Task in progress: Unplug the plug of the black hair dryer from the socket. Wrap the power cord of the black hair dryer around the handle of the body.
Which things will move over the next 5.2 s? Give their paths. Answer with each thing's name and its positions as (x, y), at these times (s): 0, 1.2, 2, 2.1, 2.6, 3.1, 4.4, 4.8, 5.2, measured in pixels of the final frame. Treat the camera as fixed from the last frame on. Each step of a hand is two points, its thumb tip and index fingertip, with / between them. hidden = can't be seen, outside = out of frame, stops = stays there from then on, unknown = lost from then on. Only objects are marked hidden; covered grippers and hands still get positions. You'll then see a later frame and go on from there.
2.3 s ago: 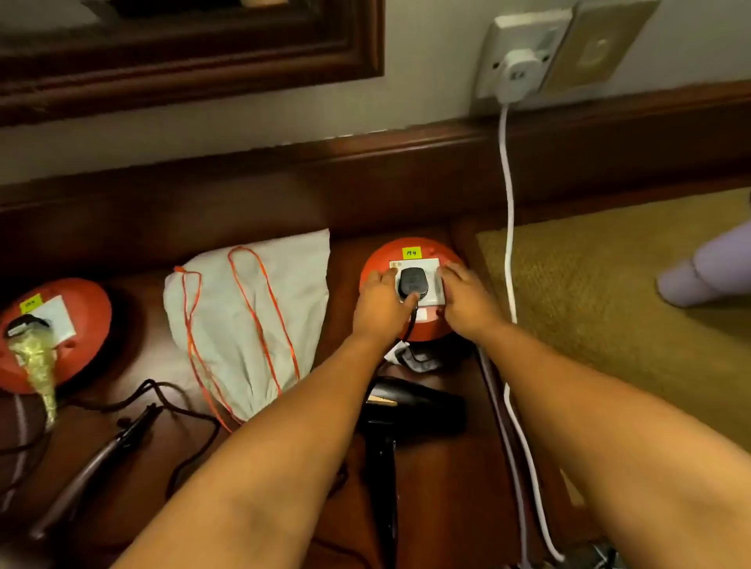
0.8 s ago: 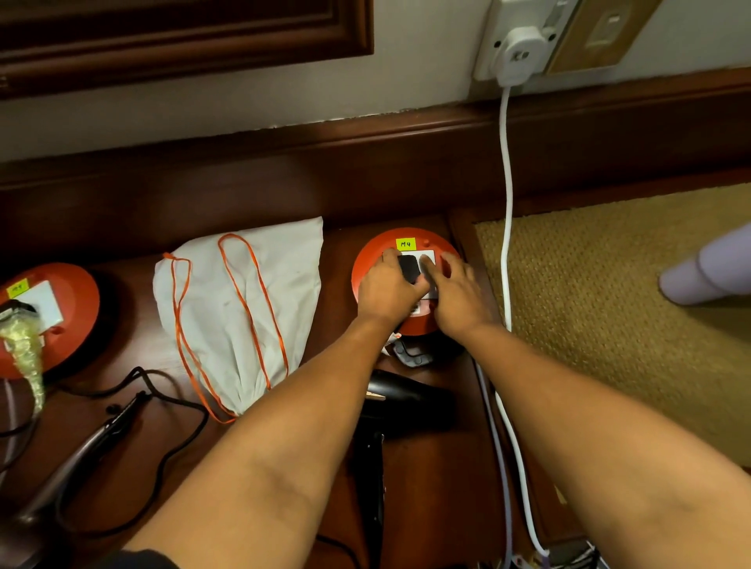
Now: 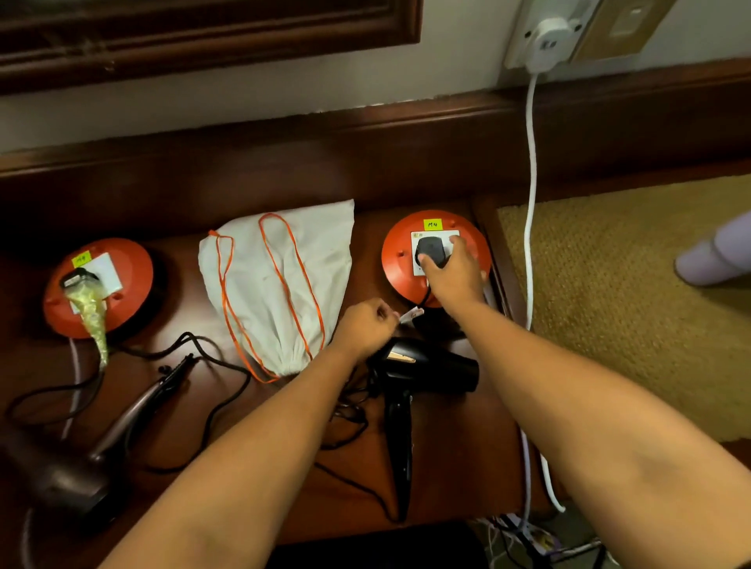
black hair dryer: (405, 378) (281, 304) (99, 300) (101, 289) (45, 262) (91, 239) (75, 248) (74, 208) (49, 207)
black power cord with plug: (429, 253) (340, 378) (208, 419) (204, 416) (199, 417) (192, 421) (235, 415) (205, 428) (214, 428)
left hand: (393, 315)/(391, 320) (256, 297)/(256, 287) (51, 297)/(84, 298) (58, 293)/(85, 295) (24, 260)/(42, 257) (119, 248)/(98, 204) (91, 271)/(102, 201) (85, 236)/(77, 172) (65, 240)/(60, 164)
right hand: (422, 254)/(449, 240) (423, 273)/(425, 277) (187, 255)/(205, 266) (178, 246)/(204, 259) (167, 210)/(165, 211) (148, 197)/(145, 196) (157, 177)/(156, 184) (113, 183)/(121, 184) (159, 260)/(137, 283)

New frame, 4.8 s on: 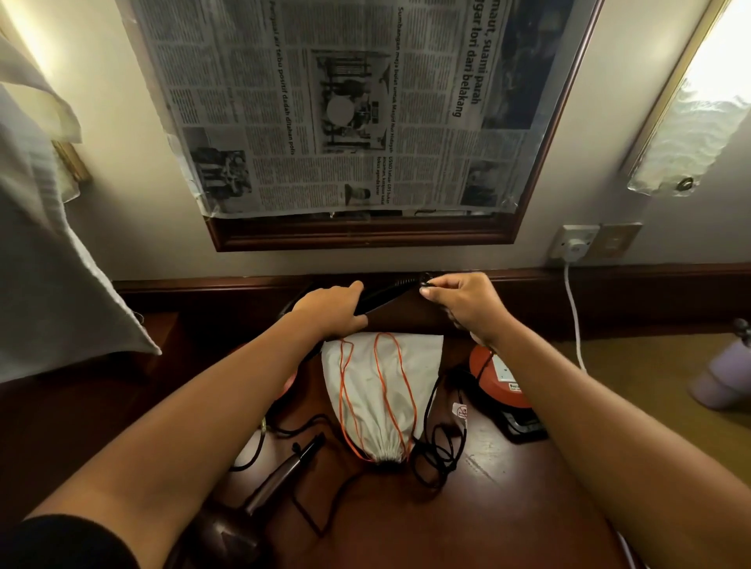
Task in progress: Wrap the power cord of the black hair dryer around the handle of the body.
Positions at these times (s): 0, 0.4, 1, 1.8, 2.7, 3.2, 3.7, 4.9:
black hair dryer: (368, 302) (365, 299) (369, 314) (362, 299) (364, 304) (358, 293) (358, 288) (373, 287)
black power cord with plug: (441, 428) (439, 434) (441, 430) (431, 427) (435, 421) (433, 430) (429, 430) (418, 382)
left hand: (367, 316)/(362, 286) (365, 315)/(363, 281) (371, 333)/(374, 308) (364, 317)/(359, 282) (362, 323)/(364, 290) (354, 311)/(354, 272) (355, 310)/(355, 288) (363, 294)/(371, 265)
right hand: (425, 288)/(422, 290) (419, 328)/(406, 339) (433, 294)/(429, 298) (424, 318)/(411, 321) (419, 274)/(432, 289) (431, 312)/(414, 308) (407, 324)/(405, 335) (423, 272)/(425, 278)

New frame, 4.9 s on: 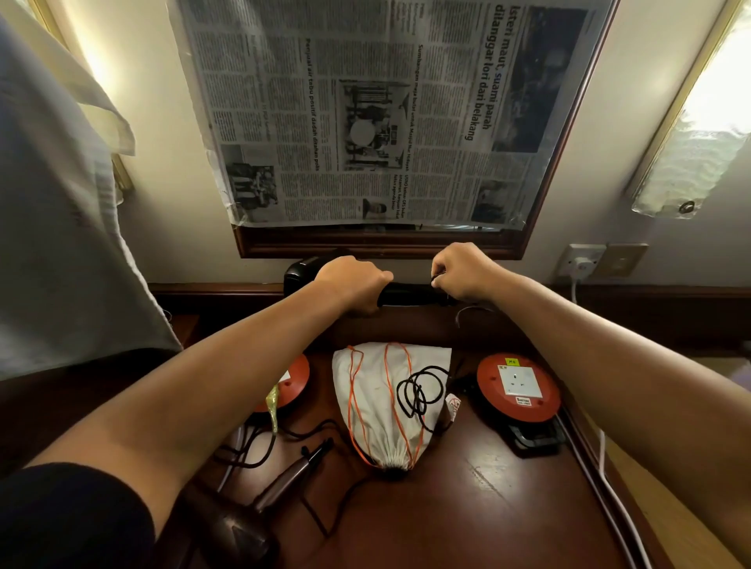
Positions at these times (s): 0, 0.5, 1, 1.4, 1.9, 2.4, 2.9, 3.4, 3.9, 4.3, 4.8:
black hair dryer: (387, 293) (382, 285) (386, 284) (383, 292) (393, 295) (392, 285) (397, 277) (395, 291) (390, 288) (382, 276) (385, 275)
black power cord with plug: (427, 385) (421, 404) (426, 410) (421, 406) (418, 380) (412, 381) (423, 387) (434, 388) (457, 308) (458, 400) (435, 403)
left hand: (377, 299)/(386, 273) (379, 301)/(373, 272) (381, 302)/(382, 281) (377, 309)/(382, 288) (382, 299)/(394, 270) (387, 302)/(380, 280) (395, 296)/(393, 275) (391, 308)/(399, 281) (381, 300)/(383, 279) (375, 295)/(371, 272) (379, 295)/(377, 268)
right hand: (434, 281)/(436, 287) (425, 297)/(423, 309) (432, 314)/(418, 320) (454, 296)/(447, 299) (448, 282)/(482, 288) (449, 293)/(450, 304) (440, 304)/(440, 348) (465, 300)/(463, 308) (444, 239)/(452, 254) (440, 302)/(426, 306) (426, 318)/(436, 321)

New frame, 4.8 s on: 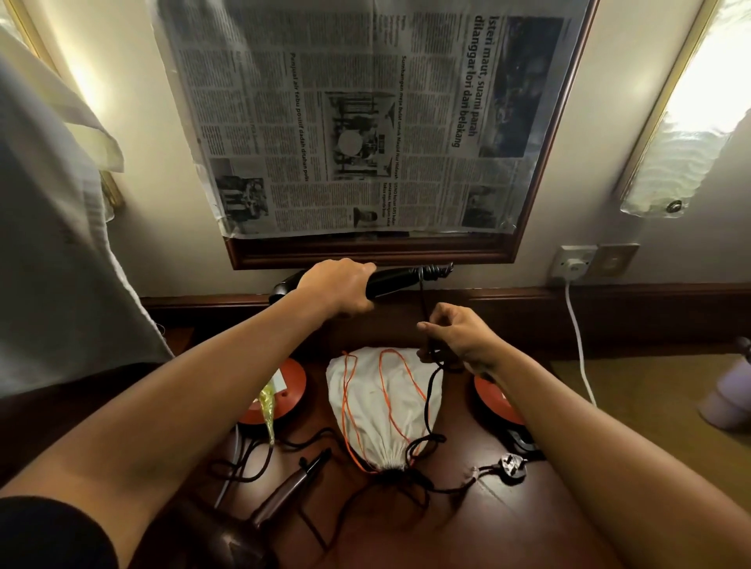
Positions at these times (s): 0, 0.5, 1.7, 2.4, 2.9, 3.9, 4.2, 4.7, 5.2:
black hair dryer: (377, 283) (387, 268) (379, 286) (385, 263) (379, 251) (387, 268) (394, 276) (398, 286) (396, 278)
black power cord with plug: (429, 411) (447, 413) (498, 374) (416, 415) (496, 383) (448, 335) (498, 367) (465, 383) (486, 441)
left hand: (371, 303)/(368, 276) (389, 281)/(384, 253) (367, 293)/(368, 274) (382, 273)/(374, 252) (381, 263)/(371, 242) (387, 273)/(384, 249) (385, 275)/(384, 259) (388, 291)/(387, 272) (386, 284)/(389, 259)
right hand: (418, 325)/(428, 328) (436, 289)/(444, 293) (432, 256)/(438, 271) (424, 294)/(404, 307) (430, 270)/(424, 277) (439, 241)/(464, 254) (444, 248)/(453, 264) (436, 294)/(429, 276) (428, 301)/(423, 333)

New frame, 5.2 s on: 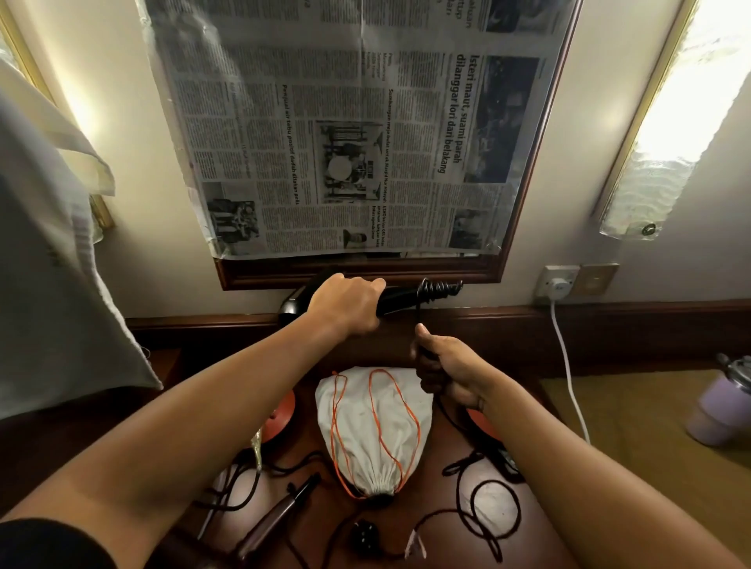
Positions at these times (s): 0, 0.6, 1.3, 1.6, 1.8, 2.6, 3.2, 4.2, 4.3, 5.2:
black hair dryer: (385, 299) (384, 308) (378, 307) (383, 294) (384, 295) (383, 309) (391, 316) (383, 319) (386, 323) (370, 352)
black power cord with plug: (475, 463) (440, 389) (458, 415) (475, 446) (469, 441) (482, 385) (422, 420) (466, 392) (470, 393) (451, 375)
left hand: (374, 305)/(378, 281) (368, 298)/(381, 286) (373, 317)/(372, 292) (386, 311)/(379, 290) (385, 312)/(381, 287) (374, 309)/(378, 293) (387, 323)/(385, 304) (383, 322)/(389, 298) (387, 325)/(392, 300) (401, 321)/(382, 304)
right hand: (416, 322)/(411, 355) (418, 284)/(413, 302) (424, 330)/(420, 341) (427, 339)/(412, 355) (427, 322)/(423, 352) (414, 278)/(427, 293) (419, 335)/(422, 348) (440, 322)/(437, 331) (435, 312)/(434, 321) (425, 362)/(433, 333)

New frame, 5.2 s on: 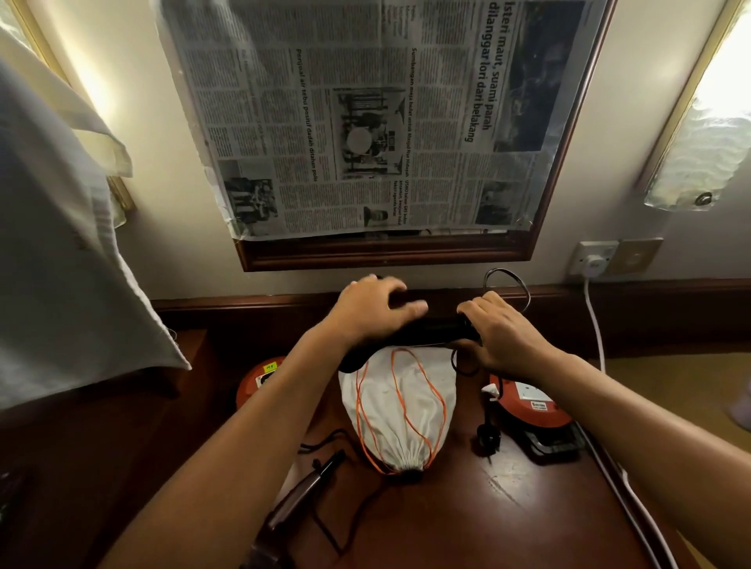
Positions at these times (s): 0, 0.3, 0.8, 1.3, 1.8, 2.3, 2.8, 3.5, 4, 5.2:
black hair dryer: (393, 334) (375, 329) (373, 347) (367, 334) (340, 309) (300, 280) (335, 290) (350, 300) (359, 322) (340, 317)
black power cord with plug: (479, 358) (500, 348) (513, 369) (484, 395) (463, 384) (485, 376) (411, 409) (452, 394) (514, 368) (433, 401)
left hand: (427, 303)/(405, 285) (356, 289)/(360, 315) (359, 324)/(355, 335) (350, 312)/(342, 316) (319, 285)/(315, 289) (265, 258)/(268, 260) (312, 268)/(311, 275) (317, 278)/(332, 282) (338, 296)/(338, 297) (319, 291)/(323, 296)
right hand: (452, 344)/(459, 314) (457, 349)/(463, 318) (450, 358)/(455, 334) (456, 356)/(447, 359) (439, 366)/(428, 365) (452, 330)/(420, 270) (431, 341)/(413, 326) (442, 320)/(432, 337) (458, 283)/(485, 299) (435, 346)/(430, 372)

